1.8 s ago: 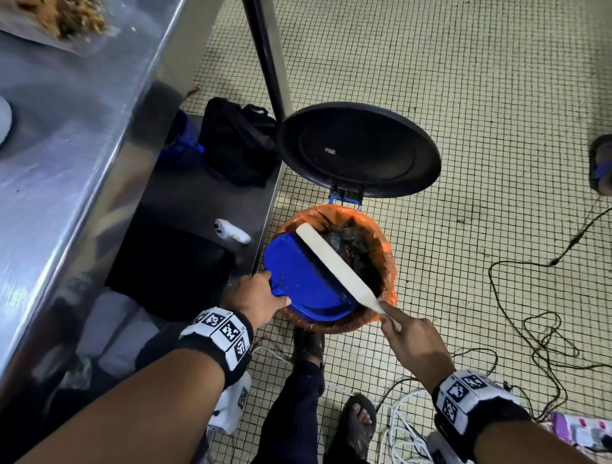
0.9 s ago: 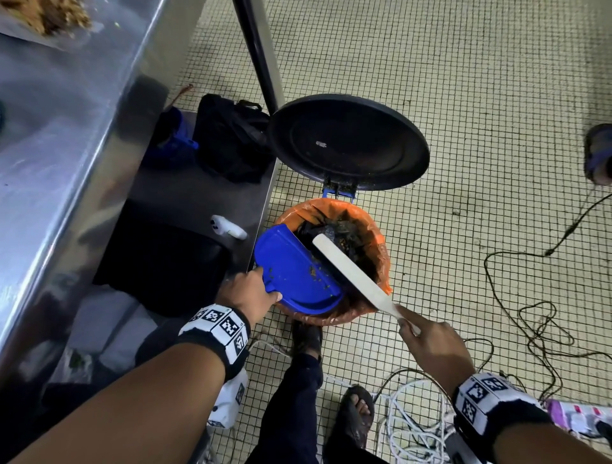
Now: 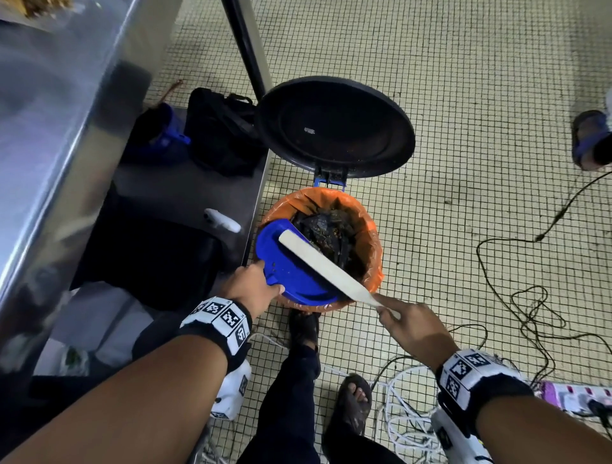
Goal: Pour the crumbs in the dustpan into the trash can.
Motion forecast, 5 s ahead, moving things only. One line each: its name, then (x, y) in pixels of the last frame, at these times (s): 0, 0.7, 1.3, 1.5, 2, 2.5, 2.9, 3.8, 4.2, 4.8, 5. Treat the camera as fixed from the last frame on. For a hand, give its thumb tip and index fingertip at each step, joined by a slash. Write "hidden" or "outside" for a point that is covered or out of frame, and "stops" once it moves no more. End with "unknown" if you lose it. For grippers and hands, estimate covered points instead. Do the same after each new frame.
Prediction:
blue plastic dustpan: (295, 265) (279, 270) (285, 267) (285, 265) (292, 265) (293, 261) (298, 263) (299, 264) (293, 262) stops
cream hand brush with black bristles: (327, 269) (345, 281) (356, 271) (347, 282) (347, 267) (353, 246) (329, 250) (331, 243) (345, 248) (336, 261) (326, 262)
left hand: (282, 283)/(271, 272) (267, 291)/(254, 279) (272, 291)/(260, 280) (275, 288)/(262, 277) (280, 292)/(266, 277) (280, 286)/(266, 272) (287, 285)/(274, 274) (284, 285)/(273, 275) (278, 283)/(266, 272) stops
right hand: (382, 305)/(374, 291) (399, 310)/(392, 297) (408, 304)/(399, 290) (403, 309)/(394, 297) (386, 298)/(380, 287) (386, 289)/(382, 277) (363, 294)/(364, 296) (365, 288)/(366, 283) (380, 293)/(379, 299) (374, 300)/(382, 316) (370, 303)/(372, 315)

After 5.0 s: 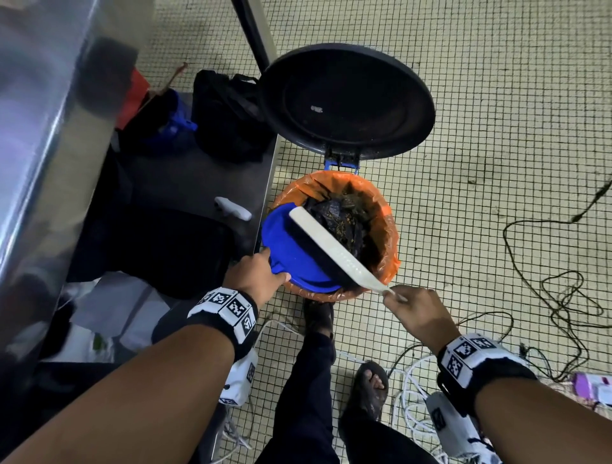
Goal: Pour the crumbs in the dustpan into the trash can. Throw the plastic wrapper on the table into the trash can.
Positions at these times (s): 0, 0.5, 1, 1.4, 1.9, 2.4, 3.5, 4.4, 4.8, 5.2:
blue plastic dustpan: (298, 252) (305, 258) (302, 257) (305, 254) (309, 255) (311, 252) (306, 169) outside outside outside
cream hand brush with black bristles: (337, 251) (346, 244) (351, 237) (352, 235) (344, 236) (328, 221) (358, 103) hidden hidden hidden
left hand: (288, 272)/(276, 262) (292, 279)/(280, 266) (288, 278)/(277, 265) (290, 274)/(280, 264) (287, 274)/(277, 261) (290, 269)/(278, 254) (258, 234)/(237, 202) unknown
right hand: (385, 293)/(386, 307) (386, 289)/(390, 305) (383, 280)/(389, 301) (381, 283)/(380, 290) (374, 280)/(375, 282) (368, 267)/(365, 261) (432, 186)/(435, 195) unknown

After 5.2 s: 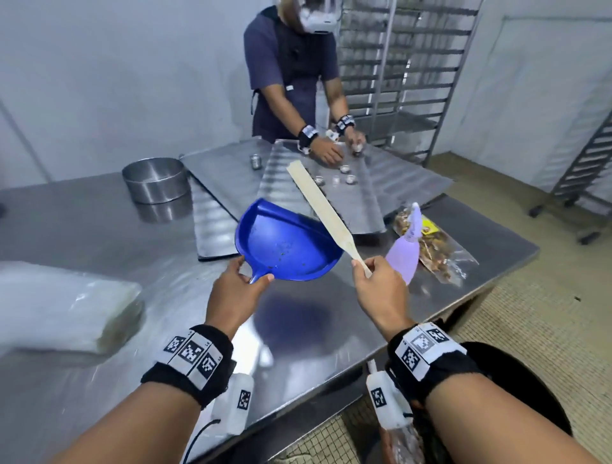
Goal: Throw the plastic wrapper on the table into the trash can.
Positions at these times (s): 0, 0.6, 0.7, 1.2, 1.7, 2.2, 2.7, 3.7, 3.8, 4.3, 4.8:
blue plastic dustpan: (285, 243) (258, 294) (253, 296) (253, 294) (257, 295) stops
cream hand brush with black bristles: (325, 212) (342, 265) (350, 271) (344, 281) (340, 290) stops
left hand: (270, 272)/(249, 253) (274, 321)/(256, 322) (276, 321)/(251, 321) (291, 317)/(259, 311) (295, 319)/(266, 312) (285, 313)/(257, 312) (197, 331)/(184, 327) outside outside outside outside
right hand: (357, 260)/(363, 267) (371, 297)/(378, 299) (377, 308)/(384, 307) (359, 327)/(365, 317) (353, 339)/(360, 320) (337, 303)/(340, 294) (213, 317)/(218, 300) outside outside outside outside

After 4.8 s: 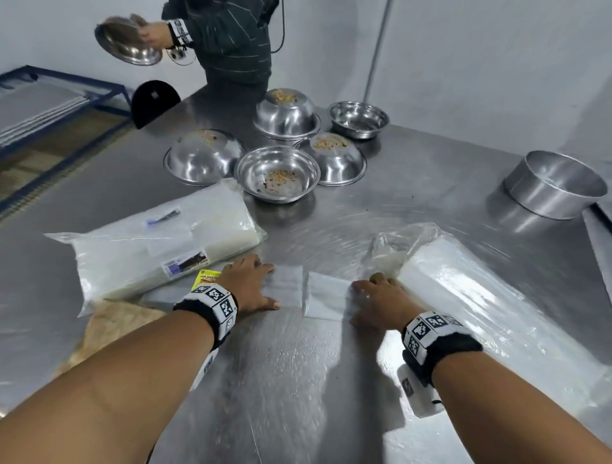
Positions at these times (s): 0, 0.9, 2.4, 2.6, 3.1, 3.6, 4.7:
clear plastic wrapper with yellow label: (253, 285) (303, 224) hidden hidden hidden outside outside
clear plastic wrapper with label: (337, 298) (377, 238) hidden hidden hidden outside outside
left hand: (279, 304)/(272, 263) (306, 228)/(300, 236) unknown
right hand: (347, 313)/(353, 284) (379, 249)/(379, 252) unknown

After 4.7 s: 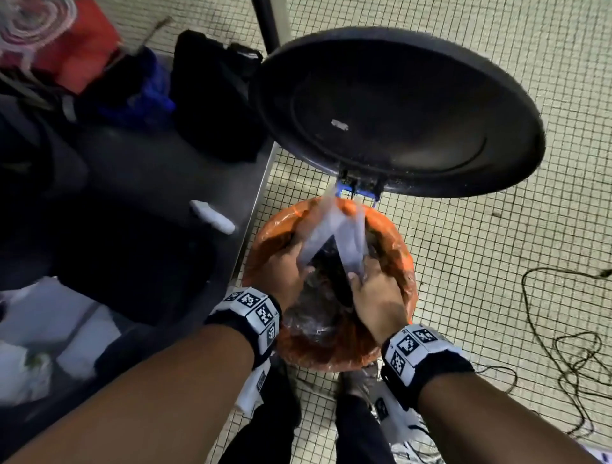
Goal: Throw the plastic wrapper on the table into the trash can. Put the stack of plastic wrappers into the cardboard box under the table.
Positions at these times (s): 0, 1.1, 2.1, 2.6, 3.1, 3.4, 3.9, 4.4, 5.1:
clear plastic wrapper with yellow label: (318, 232) outside hidden hidden hidden hidden hidden hidden hidden

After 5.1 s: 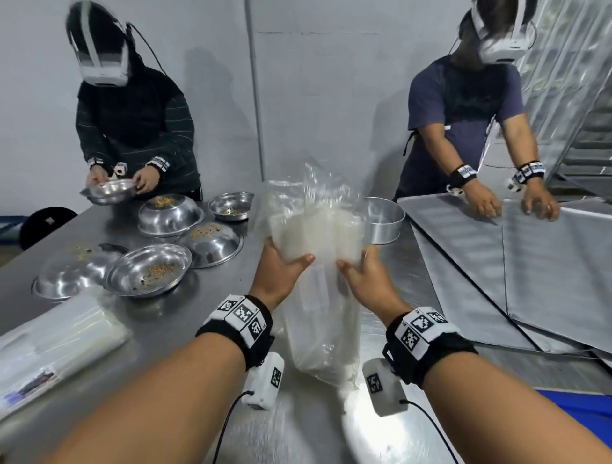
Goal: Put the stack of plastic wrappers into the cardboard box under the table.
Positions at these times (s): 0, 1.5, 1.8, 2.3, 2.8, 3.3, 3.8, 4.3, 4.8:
bagged stack of plastic wrappers: (318, 282) (320, 310) (320, 310) (320, 310) (319, 313) (318, 303) (319, 300) (322, 280) (320, 295)
left hand: (311, 255)/(292, 232) (295, 243)/(291, 252) (298, 239)/(272, 241) (303, 205)/(282, 185) (309, 279)/(310, 237) (309, 258)/(285, 224) (310, 267)/(286, 240) (312, 229)/(291, 213) (311, 253)/(292, 236)
right hand: (341, 257)/(353, 256) (352, 234)/(360, 233) (349, 236)/(334, 218) (320, 255)/(322, 231) (327, 279)/(320, 252) (327, 256)/(326, 233) (324, 267)/(329, 246) (328, 226)/(337, 212) (325, 254)/(336, 237)

